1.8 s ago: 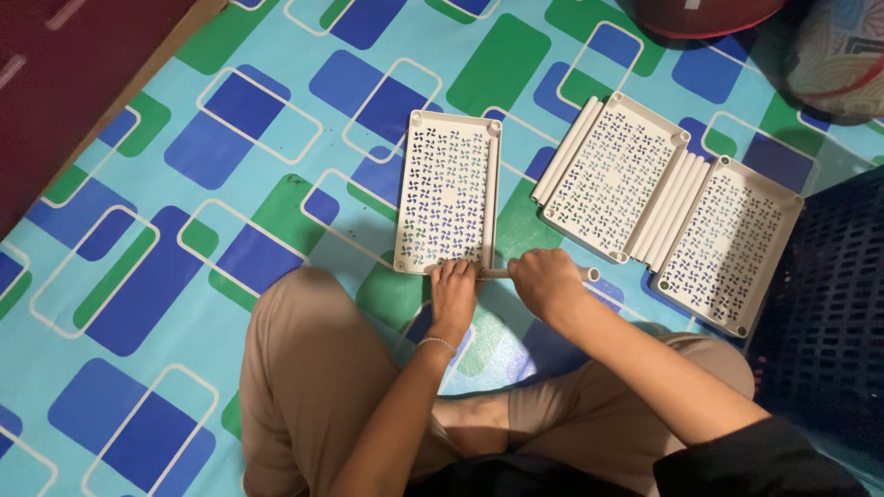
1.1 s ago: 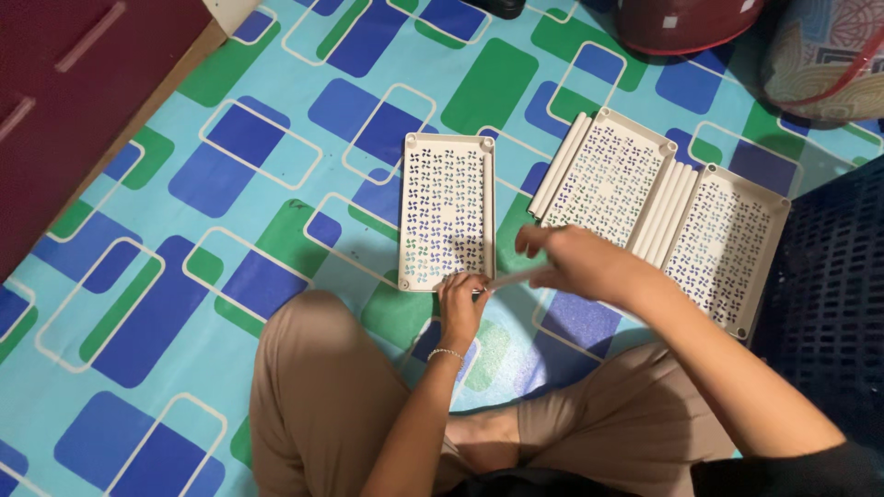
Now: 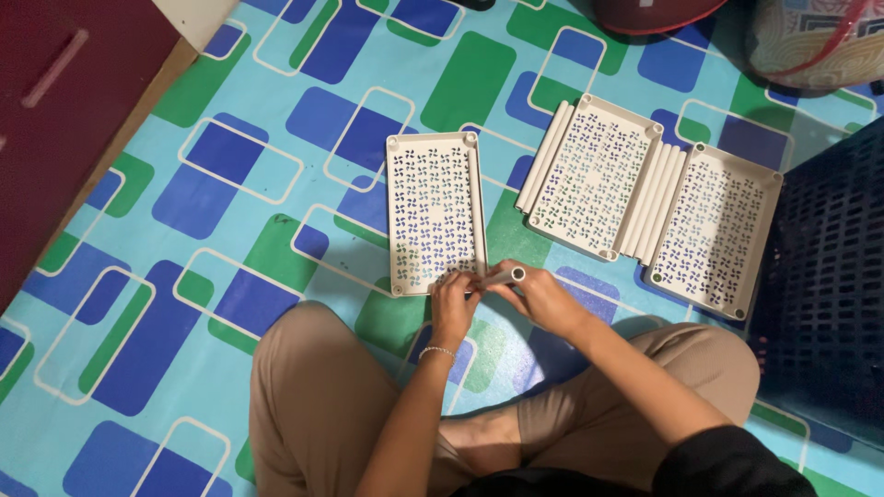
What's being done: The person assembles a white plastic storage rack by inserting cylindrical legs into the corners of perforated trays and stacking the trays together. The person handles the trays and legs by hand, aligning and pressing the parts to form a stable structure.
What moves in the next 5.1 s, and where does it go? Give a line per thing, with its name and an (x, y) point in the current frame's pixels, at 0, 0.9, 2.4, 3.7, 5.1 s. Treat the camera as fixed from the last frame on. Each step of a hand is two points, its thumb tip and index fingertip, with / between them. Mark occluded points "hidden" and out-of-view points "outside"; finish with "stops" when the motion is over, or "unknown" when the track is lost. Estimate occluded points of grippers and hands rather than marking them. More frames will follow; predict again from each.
white perforated tray: (437, 214) (423, 232) (427, 232) (427, 221) (416, 232)
white plastic tube leg: (499, 279) (522, 270) (514, 279) (506, 273) (520, 190)
white plastic tube leg: (477, 210) (477, 210) (477, 210) (477, 210) (432, 194)
left hand: (481, 291)/(479, 282) (496, 289)/(489, 283) (486, 299)/(486, 292) (478, 296)/(474, 290) (458, 247)/(466, 223)
right hand: (492, 290)/(490, 284) (547, 279)/(535, 258) (492, 261)/(497, 284) (486, 261)/(493, 283) (501, 216)/(505, 190)

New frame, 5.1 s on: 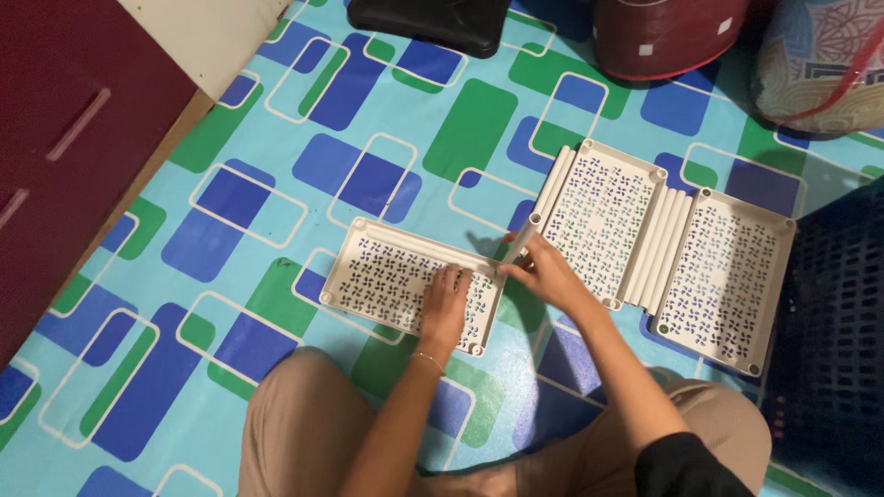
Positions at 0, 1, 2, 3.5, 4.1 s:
white perforated tray: (412, 286) (421, 316) (421, 321) (416, 292) (414, 283)
white plastic tube leg: (518, 244) (520, 270) stops
white plastic tube leg: (425, 251) (477, 270) (571, 301) (550, 363) (565, 342)
left hand: (459, 295)/(467, 271) (471, 285)/(468, 268) (470, 377)/(482, 351) (493, 359)/(492, 344) (487, 361)/(483, 341)
right hand: (499, 270)/(504, 242) (527, 274)/(526, 257) (526, 326)/(526, 319) (545, 332)/(525, 322) (532, 341)/(521, 326)

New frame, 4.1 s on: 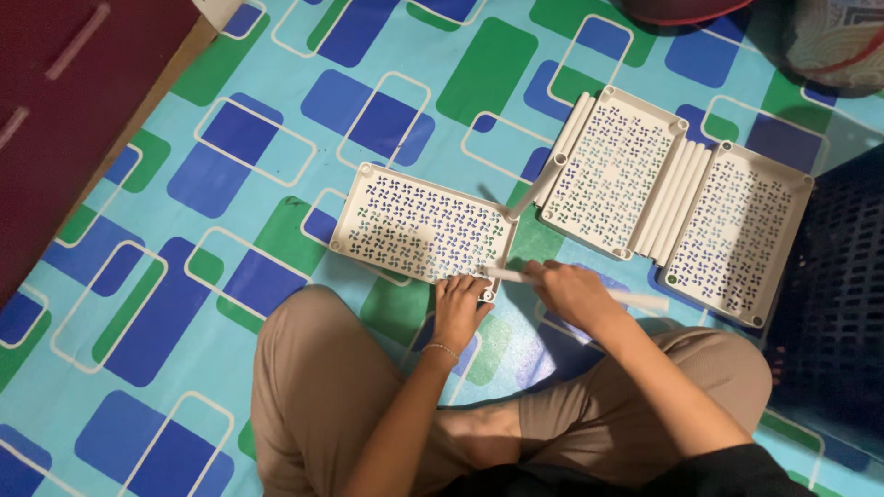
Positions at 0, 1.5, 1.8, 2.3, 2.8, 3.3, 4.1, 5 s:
white perforated tray: (423, 228) (423, 232) (429, 243) (426, 242) (416, 247) (423, 247) (435, 285) (478, 255)
white plastic tube leg: (536, 188) (536, 188) (536, 188) (536, 188) (536, 188) (536, 188) (536, 188) (435, 123)
white plastic tube leg: (573, 287) (498, 295) (508, 318) (517, 330) (597, 337) (624, 320) (627, 243) (563, 89)
left hand: (493, 307)/(489, 287) (487, 304)/(483, 295) (489, 322)/(488, 313) (486, 316)/(482, 314) (486, 307)/(483, 290) (458, 303)/(453, 293) (499, 284)/(492, 278) (431, 146)/(420, 135)
right hand: (539, 287)/(529, 272) (469, 302)/(468, 291) (490, 361)/(494, 337) (511, 351)/(517, 356) (527, 300)/(521, 285) (525, 292)/(521, 284) (538, 238)/(536, 234) (516, 162)/(522, 135)

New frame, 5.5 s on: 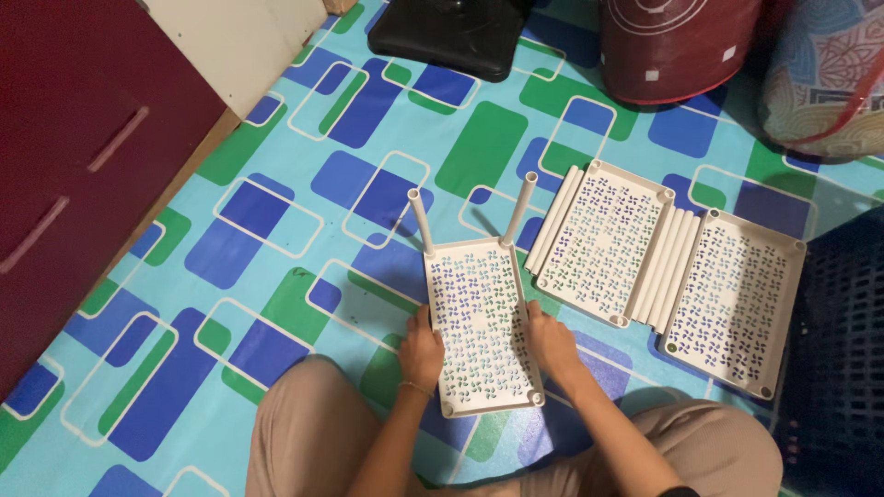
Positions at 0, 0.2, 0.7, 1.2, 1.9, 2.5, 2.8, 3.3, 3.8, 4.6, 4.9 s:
white perforated tray: (481, 322) (480, 319) (474, 306) (469, 272) (463, 262) (465, 295) (464, 295) (470, 299) stops
white plastic tube leg: (558, 222) (558, 222) (558, 222) (558, 222) (558, 222) (558, 222) (558, 222) (558, 222) (568, 196) (549, 223) (509, 292)
white plastic tube leg: (550, 218) (550, 218) (550, 218) (550, 218) (550, 218) (550, 218) (550, 218) (553, 202) (553, 194) (524, 230) (445, 322)
left hand: (438, 332)/(425, 306) (438, 329)/(424, 304) (438, 368)/(430, 349) (402, 292)/(418, 296) (398, 262)/(409, 277) (444, 362)/(433, 357) (462, 360)/(449, 323) (531, 263)/(531, 243) (551, 246)/(542, 238) (500, 282)/(506, 269) (470, 315)/(471, 301)
right hand: (527, 323)/(532, 311) (527, 310)/(526, 299) (526, 357)/(535, 346) (530, 260)/(521, 266) (525, 247)/(520, 263) (531, 334)/(527, 316) (534, 324)/(530, 306) (563, 251)/(559, 241) (554, 252)/(563, 234) (516, 268)/(514, 253) (498, 304)/(494, 286)

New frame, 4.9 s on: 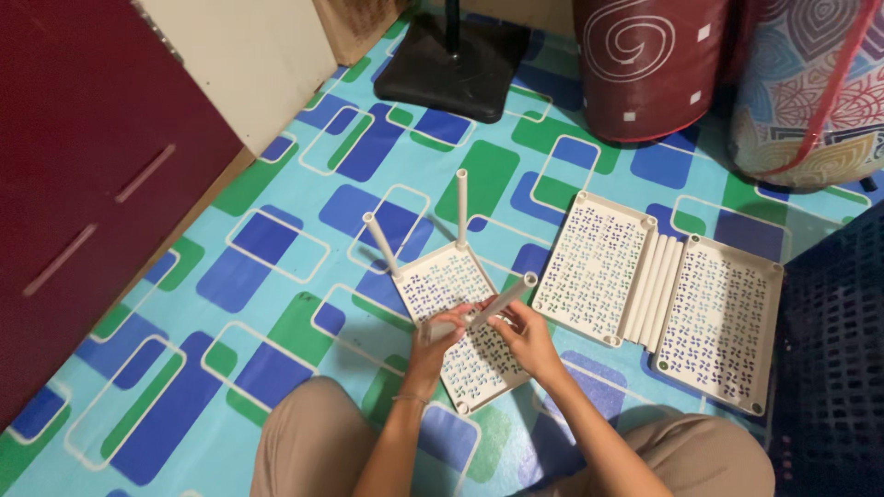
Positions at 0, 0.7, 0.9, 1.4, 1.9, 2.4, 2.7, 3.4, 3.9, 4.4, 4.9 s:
white perforated tray: (464, 334) (464, 334) (464, 334) (462, 311) (461, 310) (462, 313) (461, 312) (460, 313) stops
white plastic tube leg: (499, 304) (532, 297) (558, 306) (567, 330) (555, 341) (527, 338) (544, 340) (550, 334) stops
white plastic tube leg: (441, 329) (409, 315) (467, 330) (504, 341) (506, 341) (496, 333) (497, 337) (491, 331) (486, 332) (492, 327) (517, 362)
left hand: (464, 332)/(465, 319) (454, 353)/(453, 346) (469, 374)/(468, 368) (499, 393)/(485, 375) (498, 389)/(490, 386) (498, 389)/(487, 384) (499, 387)/(489, 384) (501, 390)/(487, 388) (495, 379)/(485, 388) (473, 368)/(480, 387) (447, 375)/(443, 364)
right hand: (490, 322)/(486, 305) (520, 327)/(525, 311) (546, 331)/(553, 308) (551, 343)/(556, 333) (543, 354)/(547, 346) (550, 364)/(549, 342) (548, 363)/(540, 341) (557, 362)/(552, 357) (517, 378)/(509, 364) (494, 375)/(479, 359) (499, 376)/(494, 368)

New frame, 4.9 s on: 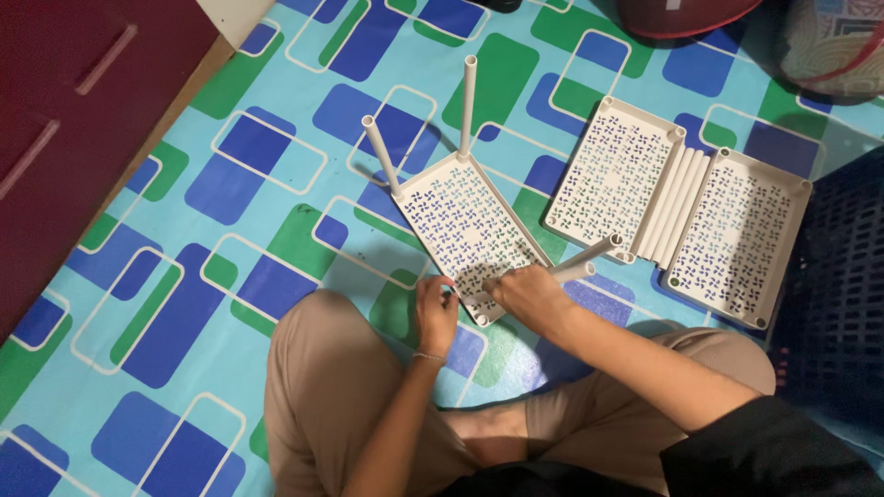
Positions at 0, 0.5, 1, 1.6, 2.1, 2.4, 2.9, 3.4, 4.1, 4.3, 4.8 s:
white perforated tray: (472, 236) (470, 234) (473, 231) (474, 233) (469, 232) (469, 235) (511, 241) (496, 243) (484, 247) (467, 244) (461, 239)
white plastic tube leg: (468, 106) (468, 106) (468, 106) (468, 106) (468, 106) (468, 106) (468, 106) (468, 106) (468, 106) (468, 106) (578, 212)
white plastic tube leg: (541, 280) (541, 298) (519, 309) (498, 325) (496, 317) (490, 319) (466, 313) (451, 310) (417, 300) stops
left hand: (455, 293)/(450, 282) (476, 305)/(465, 300) (482, 303)/(465, 302) (478, 303)/(465, 304) (479, 305)/(462, 303) (475, 305)/(468, 308) (481, 309)/(466, 304) (453, 296)/(448, 306) (418, 304)/(424, 307) (399, 281)/(395, 271) (385, 257)/(390, 244)
right hand: (511, 294)/(505, 287) (525, 320)/(519, 315) (501, 325)/(493, 315) (500, 364)/(488, 324) (493, 344)/(486, 329) (512, 333)/(496, 314) (485, 339)/(467, 325) (603, 259)/(604, 223) (511, 279)/(526, 265) (481, 293)/(488, 288) (545, 237)/(555, 210)

